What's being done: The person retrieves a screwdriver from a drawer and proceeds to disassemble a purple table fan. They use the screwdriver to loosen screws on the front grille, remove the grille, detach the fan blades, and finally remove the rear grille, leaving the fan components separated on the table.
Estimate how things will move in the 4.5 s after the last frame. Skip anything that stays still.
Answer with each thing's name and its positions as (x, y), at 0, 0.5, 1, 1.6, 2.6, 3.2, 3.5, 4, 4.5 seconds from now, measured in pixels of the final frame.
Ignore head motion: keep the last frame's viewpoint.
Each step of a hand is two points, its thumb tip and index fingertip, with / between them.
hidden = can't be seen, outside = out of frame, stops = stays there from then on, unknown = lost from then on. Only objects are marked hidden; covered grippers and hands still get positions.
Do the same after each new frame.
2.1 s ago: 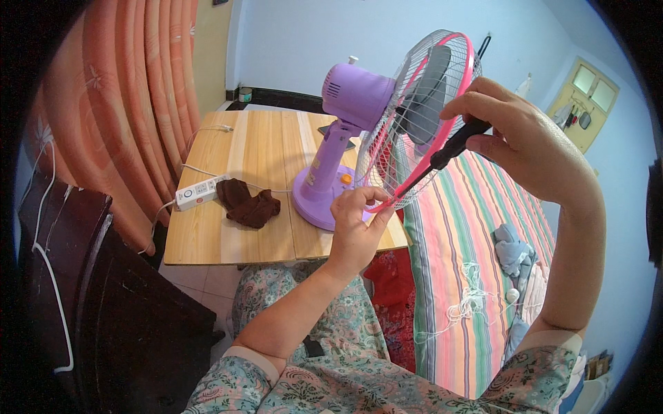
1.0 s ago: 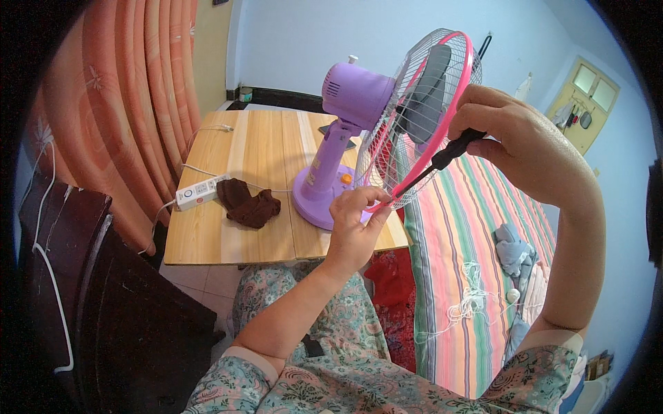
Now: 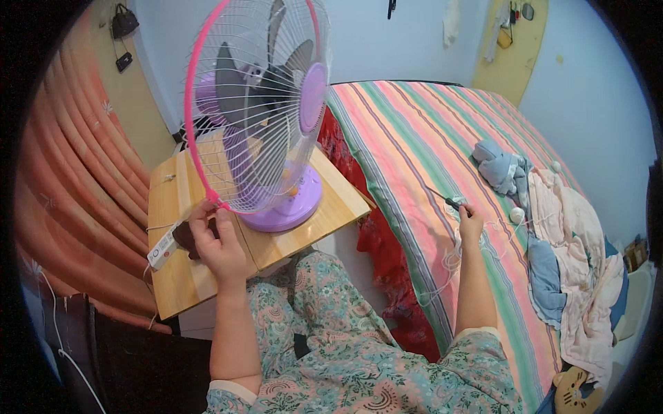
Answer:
black-handled screwdriver: (453, 203) (482, 232) (485, 238) (265, 239) (248, 243) stops
purple table fan: (243, 145) (256, 145) (248, 151) (239, 156) (234, 136) (230, 135) (229, 140) (225, 143) (224, 153)
front wire grille with purple center: (275, 103) (273, 100) (268, 106) (270, 109) (264, 101) (255, 106) stops
pink grille ring: (249, 98) (248, 94) (245, 100) (238, 107) (242, 86) (237, 89) (236, 89) (234, 91) (234, 97)
gray fan blades: (271, 87) (275, 93) (266, 97) (250, 101) (252, 95) (246, 96) (247, 97) (246, 100) (253, 105)
left hand: (220, 211)/(211, 199) (212, 215)/(204, 200) (220, 217)/(212, 203) (184, 197)/(182, 189) (153, 77)/(147, 62) (150, 57)/(151, 54) (148, 59)/(151, 54) (143, 72)/(148, 65) (150, 170)/(150, 158)
right hand: (460, 206)/(461, 204) (487, 237)/(489, 235) (489, 244)/(489, 243) (278, 244)/(280, 237) outside outside outside outside outside

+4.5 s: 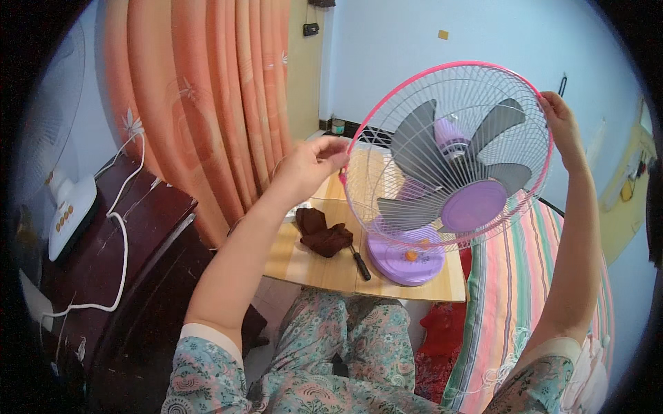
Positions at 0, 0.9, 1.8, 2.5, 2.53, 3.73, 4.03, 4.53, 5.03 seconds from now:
front wire grille with purple center: (460, 176) (464, 178) (462, 180) (426, 253) (424, 263) (461, 358) (474, 364) (498, 345) (506, 334)
pink grille ring: (448, 155) (450, 158) (449, 155) (452, 180) (451, 190) (481, 274) (490, 297) (487, 334) (485, 367)
left hand: (347, 158)/(347, 147) (358, 173)/(355, 162) (342, 164)/(342, 154) (364, 190)/(359, 176) (362, 193)/(359, 178) (396, 224)/(408, 210) (412, 253)/(420, 245) (428, 296)/(433, 293) (456, 288)/(458, 274)
right hand: (540, 97)/(536, 100) (552, 111)/(546, 110) (547, 113)/(542, 114) (516, 190)/(500, 179) (508, 192)/(491, 183) (548, 299)/(537, 298) (552, 324)/(545, 318) (569, 299)/(565, 286) (537, 324)/(529, 316)

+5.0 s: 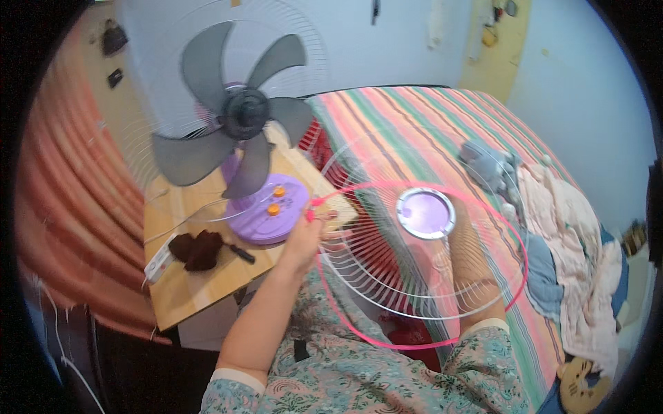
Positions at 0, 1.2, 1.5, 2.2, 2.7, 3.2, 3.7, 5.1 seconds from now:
black-handled screwdriver: (239, 252) (239, 252) (239, 252) (239, 252) (239, 252) (239, 252) (236, 252) (221, 270)
front wire grille with purple center: (423, 219) (411, 228) (414, 236) (424, 237) (440, 180) (419, 152) stops
pink grille ring: (420, 265) (406, 235) (412, 237) (431, 234) (434, 182) (418, 145) (406, 156) (412, 154)
left hand: (326, 216)/(323, 201) (322, 220)/(328, 222) (337, 234)/(346, 237) (360, 253)/(348, 245) (376, 198)/(355, 192) (334, 254)/(334, 241) (254, 263)/(247, 250) (178, 237)/(159, 229)
right hand: (455, 188)/(440, 187) (444, 273)/(444, 260) (453, 283)/(458, 276) (466, 289)/(485, 282) (466, 249)/(469, 235) (431, 168)/(427, 167) (402, 176)/(402, 178) (232, 139)/(251, 112)

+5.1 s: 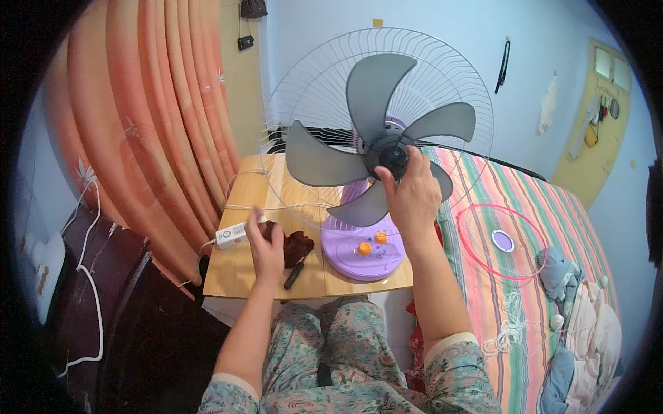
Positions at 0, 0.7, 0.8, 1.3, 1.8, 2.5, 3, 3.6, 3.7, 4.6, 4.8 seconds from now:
purple table fan: (362, 193) (359, 185) (357, 185) (364, 188) (354, 191) (371, 191) (372, 190) (379, 187) stops
gray fan blades: (390, 156) (406, 153) (405, 154) (415, 151) (401, 147) (390, 157) (381, 155) (363, 149) (365, 148) (360, 146) (366, 146)
left hand: (275, 226)/(257, 210) (284, 145)/(299, 135) (284, 145)/(297, 135) (315, 192)/(298, 165) (398, 168)/(368, 129) (376, 151)/(353, 132) (369, 147)/(351, 127) (353, 148)/(339, 125) (362, 159)/(352, 133) (359, 146)/(339, 147) (369, 156)/(346, 145)
right hand: (382, 170)/(408, 154) (400, 167)/(410, 149) (402, 169)/(409, 150) (413, 171)/(416, 152) (421, 170)/(440, 148) (397, 165)/(405, 151) (402, 167)/(402, 153) (380, 169)/(378, 152) (381, 169)/(380, 152) (377, 163)/(377, 158) (379, 162)/(377, 157)

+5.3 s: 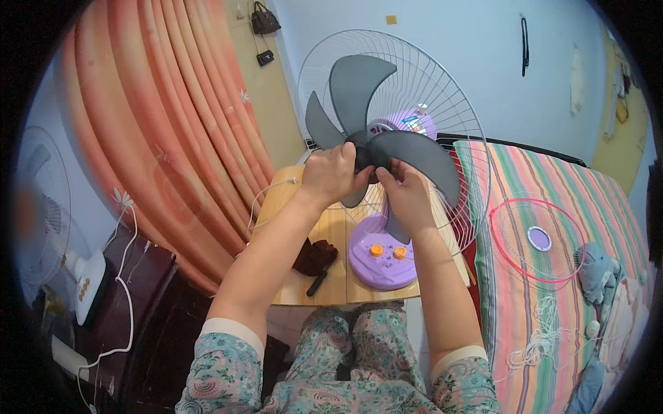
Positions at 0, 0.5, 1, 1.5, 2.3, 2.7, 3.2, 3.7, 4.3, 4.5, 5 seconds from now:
purple table fan: (385, 197) (385, 197) (385, 197) (385, 197) (382, 200) (385, 205) (377, 200) (381, 205) (381, 192) (380, 188) (379, 183)
gray fan blades: (368, 152) (371, 152) (371, 153) (373, 151) (381, 152) (378, 148) (381, 151) (379, 150) (402, 155) (415, 149) (438, 140)
left hand: (366, 168)/(346, 158) (370, 162)/(347, 169) (366, 143)/(370, 167) (370, 143)/(366, 176) (387, 158)/(366, 153) (388, 151)/(367, 153) (388, 166)/(376, 147) (388, 157)/(369, 147) (276, 131)/(259, 128) (302, 146)/(307, 142) (370, 182)/(351, 164)
right hand: (380, 169)/(379, 162) (381, 167)/(382, 162) (384, 164)/(386, 158) (386, 166)/(390, 162) (393, 143)/(411, 144) (396, 144)/(413, 150) (395, 145)/(411, 150) (395, 144)/(412, 152) (420, 141)/(429, 138) (433, 136)/(435, 131) (441, 136)/(449, 139)

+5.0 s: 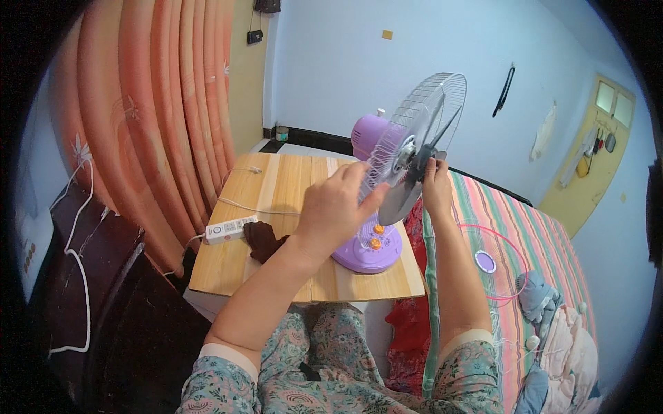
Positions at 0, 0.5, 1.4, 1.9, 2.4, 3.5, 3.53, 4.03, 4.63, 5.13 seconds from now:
purple table fan: (373, 190) (359, 180) (371, 192) (377, 195) (382, 197) (377, 192) (377, 191) (375, 196) (380, 196) (382, 195)
gray fan blades: (426, 162) (433, 157) (416, 165) (412, 168) (414, 168) (412, 167) (413, 167) (415, 168) (417, 167) (422, 174)
left hand: (385, 190)/(365, 168) (391, 204)/(373, 184) (375, 194)/(379, 177) (391, 183)/(390, 178) (400, 169)/(400, 171) (404, 150)/(399, 122) (404, 151)/(398, 122) (407, 152)/(400, 125) (421, 156)/(414, 136) (416, 165)/(428, 163)
right hand: (431, 160)/(434, 164) (440, 159)/(432, 163) (421, 161)/(427, 169) (415, 163)/(424, 171) (415, 165)/(424, 168) (408, 169)/(422, 164) (408, 169)/(423, 163) (426, 163)/(427, 171) (425, 158)/(428, 169) (428, 167)/(430, 175)

